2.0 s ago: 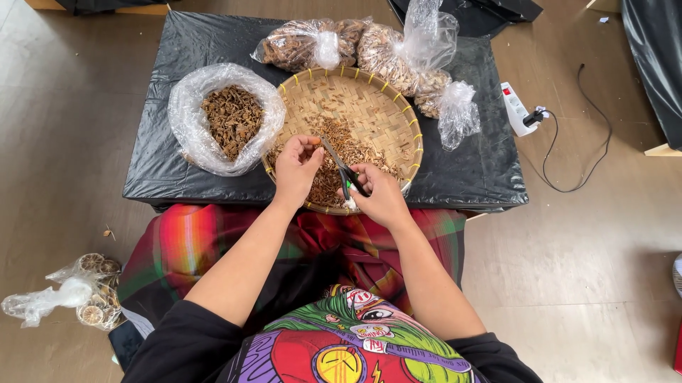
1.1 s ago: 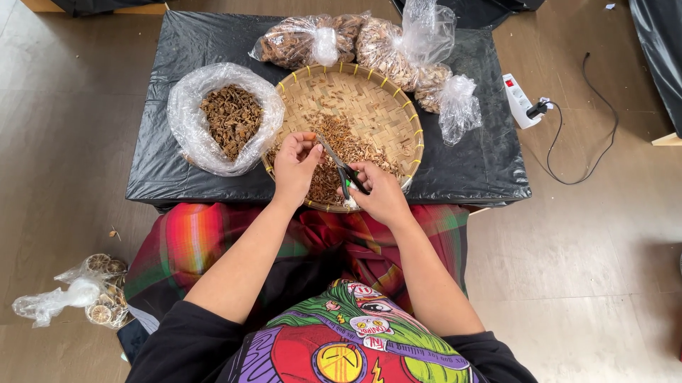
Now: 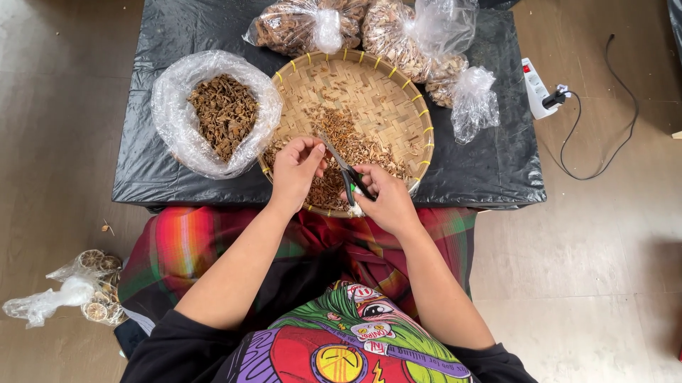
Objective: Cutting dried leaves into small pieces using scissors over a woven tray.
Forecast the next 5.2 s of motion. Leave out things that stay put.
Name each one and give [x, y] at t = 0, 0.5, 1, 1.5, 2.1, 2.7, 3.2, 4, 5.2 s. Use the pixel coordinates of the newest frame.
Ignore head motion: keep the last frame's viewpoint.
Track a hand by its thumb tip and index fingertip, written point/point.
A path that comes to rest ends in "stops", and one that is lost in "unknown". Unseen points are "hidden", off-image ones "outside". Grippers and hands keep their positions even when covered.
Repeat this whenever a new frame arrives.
left hand: [321, 146]/[324, 145] [323, 149]/[328, 150] [328, 148]/[330, 151] [328, 150]/[331, 154] [331, 153]/[333, 159] [330, 153]/[333, 158] [329, 151]/[332, 157] [326, 150]/[329, 153] [329, 152]/[333, 159]

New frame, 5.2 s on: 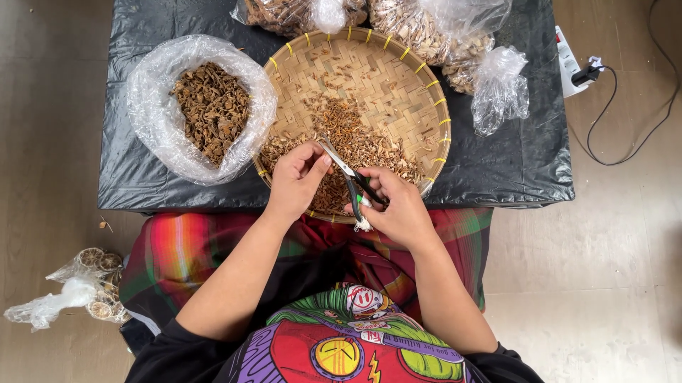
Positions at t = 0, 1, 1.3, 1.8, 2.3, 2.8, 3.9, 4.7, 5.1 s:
left hand: [330, 154]/[334, 163] [324, 152]/[329, 141] [326, 148]/[323, 131] [331, 152]/[327, 147] [329, 150]/[328, 144] [322, 147]/[322, 143] stops

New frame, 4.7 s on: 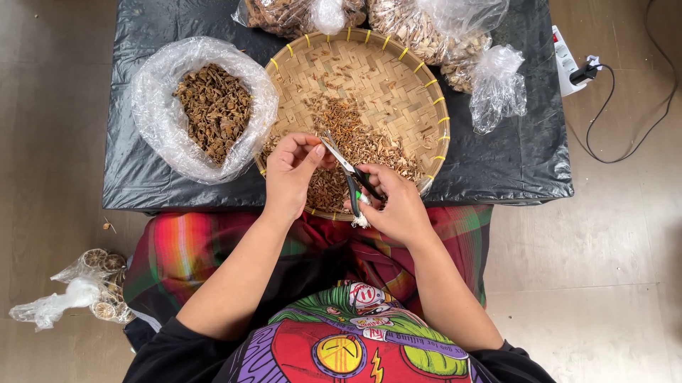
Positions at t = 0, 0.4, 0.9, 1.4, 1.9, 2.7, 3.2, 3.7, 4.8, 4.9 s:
small brown dried leaf piece: [323, 141] [323, 144] [324, 148] [326, 149] [324, 147] [323, 149] [327, 155] [325, 150] stops
left hand: [320, 146]/[319, 141] [324, 150]/[321, 142] [324, 152]/[323, 146] [326, 153]/[323, 152] [324, 151]/[321, 147] [323, 152]/[320, 151] [327, 158]/[324, 157] [325, 153]/[323, 152] stops

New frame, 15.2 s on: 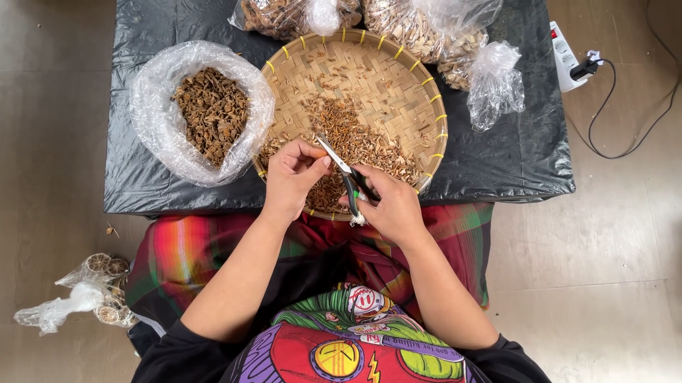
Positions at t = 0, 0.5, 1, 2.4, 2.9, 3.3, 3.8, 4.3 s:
black-handled scissors: [346, 169] [375, 157] [406, 107] [338, 153] [292, 169] [298, 168] stops
left hand: [330, 160]/[325, 156] [314, 166]/[339, 151] [355, 186]/[353, 153] [256, 159]/[261, 149] [217, 166]/[193, 118] [218, 159]/[201, 114] [226, 147]/[219, 122] [222, 139]/[218, 125]
right hand: [350, 202]/[355, 169] [367, 177]/[371, 149] [408, 130]/[381, 115] [347, 181]/[350, 155] [293, 198]/[304, 168] [296, 199]/[309, 170] stops

